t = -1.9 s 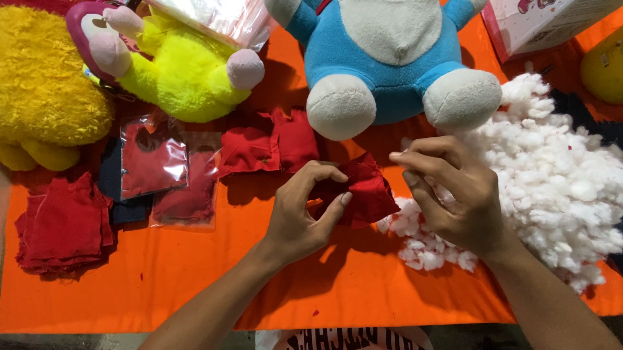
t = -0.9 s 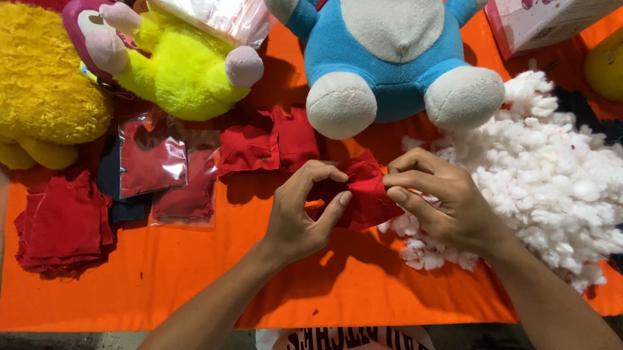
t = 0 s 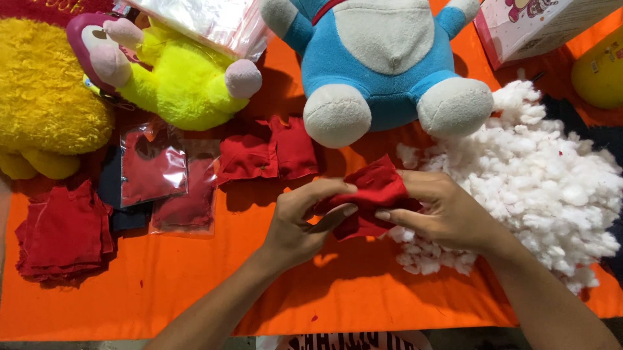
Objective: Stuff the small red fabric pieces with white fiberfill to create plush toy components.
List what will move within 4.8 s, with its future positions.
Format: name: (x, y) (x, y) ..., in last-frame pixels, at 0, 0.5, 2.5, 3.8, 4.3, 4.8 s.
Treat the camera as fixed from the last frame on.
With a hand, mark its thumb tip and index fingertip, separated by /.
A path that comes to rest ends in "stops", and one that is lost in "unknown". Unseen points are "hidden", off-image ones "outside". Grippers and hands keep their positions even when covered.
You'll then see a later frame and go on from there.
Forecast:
small red fabric pouch: (370, 198) (382, 190) (385, 188) (358, 195) (358, 196) (368, 207)
left hand: (352, 205)/(355, 182) (357, 215)/(364, 183) (361, 209)/(366, 183) (355, 198)/(354, 185) (350, 195)/(345, 190) (361, 213)/(358, 197)

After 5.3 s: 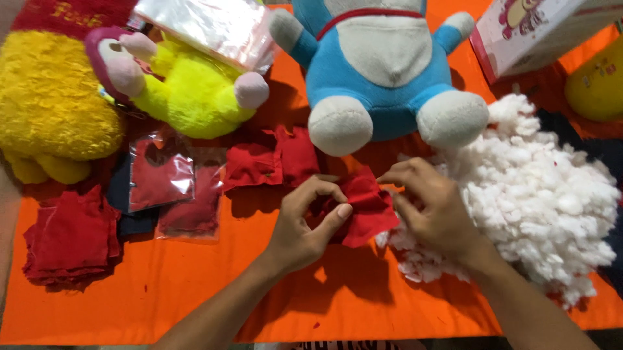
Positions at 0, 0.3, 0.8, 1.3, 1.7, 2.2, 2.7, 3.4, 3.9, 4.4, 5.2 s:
left hand: (346, 203)/(343, 199) (339, 197)/(339, 197) (350, 207)/(342, 200) (348, 200)/(348, 208) (350, 201)/(349, 202) (353, 213)/(349, 204) (351, 212)/(349, 204) (350, 213)/(352, 204) (351, 215)/(354, 206) (351, 215)/(354, 207) (360, 221)/(357, 208)
right hand: (391, 188)/(381, 183) (380, 210)/(378, 203) (380, 210)/(385, 209) (389, 208)/(376, 200) (390, 198)/(370, 185) (389, 194)/(374, 187) (390, 194)/(377, 192) (389, 195)/(374, 190) (378, 200)/(371, 193) (394, 196)/(379, 181) (393, 192)/(378, 181)

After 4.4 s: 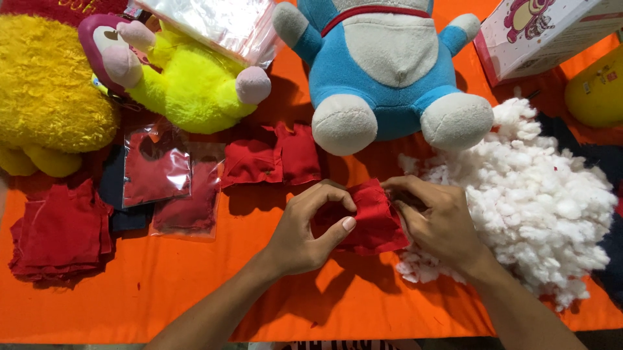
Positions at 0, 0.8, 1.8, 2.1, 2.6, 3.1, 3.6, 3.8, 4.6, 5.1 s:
small red fabric pouch: (371, 219) (370, 218) (365, 216) (365, 216) (363, 208) (363, 206) (362, 202) (363, 201) (366, 207) (366, 199)
left hand: (352, 218)/(355, 209) (361, 225)/(359, 211) (356, 211)/(354, 211) (354, 211)/(351, 210) (351, 205)/(347, 201) (354, 206)/(348, 197) (355, 208)/(351, 194) (356, 209)/(353, 193) (357, 214)/(363, 190) (351, 209)/(357, 186)
right hand: (394, 199)/(381, 183) (394, 195)/(380, 183) (394, 186)/(381, 179) (404, 185)/(381, 175) (392, 182)/(391, 169) (387, 192)/(386, 185) (386, 200)/(384, 190) (386, 207)/(377, 198) (385, 214)/(372, 214) (401, 190)/(391, 169)

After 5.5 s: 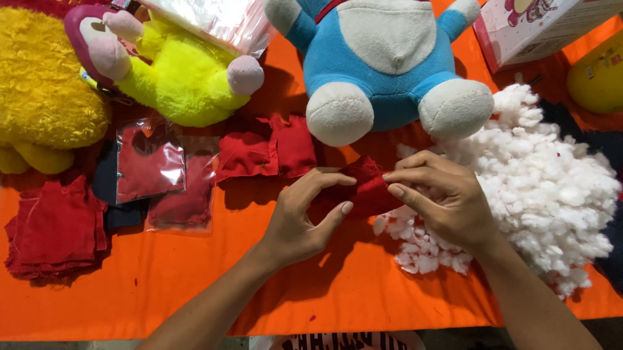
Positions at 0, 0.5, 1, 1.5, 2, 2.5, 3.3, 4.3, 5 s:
small red fabric pouch: (364, 191) (362, 194) (364, 194) (365, 195) (367, 195) (366, 198) (372, 199) (372, 209) (378, 208)
left hand: (349, 201)/(353, 179) (348, 203)/(354, 182) (350, 204)/(355, 182) (350, 205)/(357, 185) (350, 205)/(357, 182) (352, 207)/(358, 182) (361, 222)/(371, 193) (362, 230)/(379, 200) (357, 225)/(379, 202)
right hand: (390, 186)/(384, 179) (390, 189)/(380, 186) (406, 188)/(385, 176) (394, 188)/(384, 176) (398, 200)/(390, 171) (391, 199)/(395, 159) (391, 202)/(390, 152) (383, 223)/(364, 177) (393, 221)/(366, 185)

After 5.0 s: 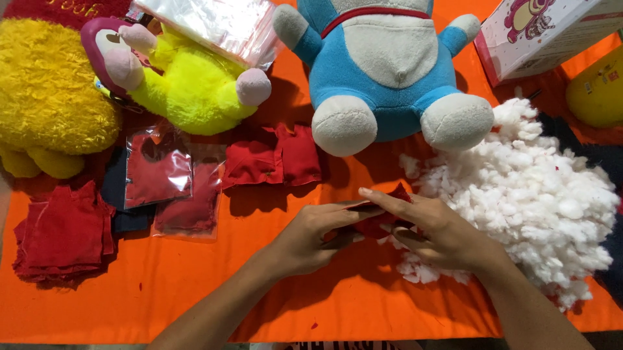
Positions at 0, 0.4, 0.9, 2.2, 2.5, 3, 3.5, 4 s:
small red fabric pouch: (381, 216) (382, 206) (377, 212) (365, 220) (365, 228) stops
left hand: (360, 232)/(382, 210) (359, 229)/(377, 203) (363, 227)/(374, 204) (357, 216)/(360, 200) (354, 218)/(359, 199) (358, 213)/(358, 216) stops
right hand: (396, 228)/(369, 193) (394, 223)/(377, 191) (389, 225)/(373, 192) (396, 208)/(385, 205) (390, 232)/(383, 223) (396, 237)/(385, 230) (379, 245)/(376, 232) (386, 222)/(384, 214)

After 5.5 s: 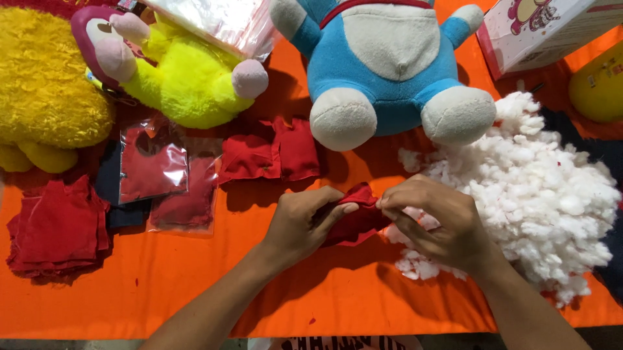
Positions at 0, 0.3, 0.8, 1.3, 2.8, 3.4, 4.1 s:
small red fabric pouch: (355, 216) (356, 211) (357, 209) (355, 211) (372, 200) (374, 211) (374, 216)
left hand: (349, 203)/(346, 207) (349, 200)/(348, 202) (345, 201)/(355, 190) (352, 206)/(357, 194) (356, 215)/(364, 199) (362, 223)/(369, 205) (363, 230)/(373, 208)
right hand: (385, 210)/(382, 206) (385, 204)/(383, 204) (385, 198)/(382, 194) (381, 203)/(379, 196) (379, 205)/(381, 198) (378, 225)/(375, 223) (376, 227)/(385, 229)

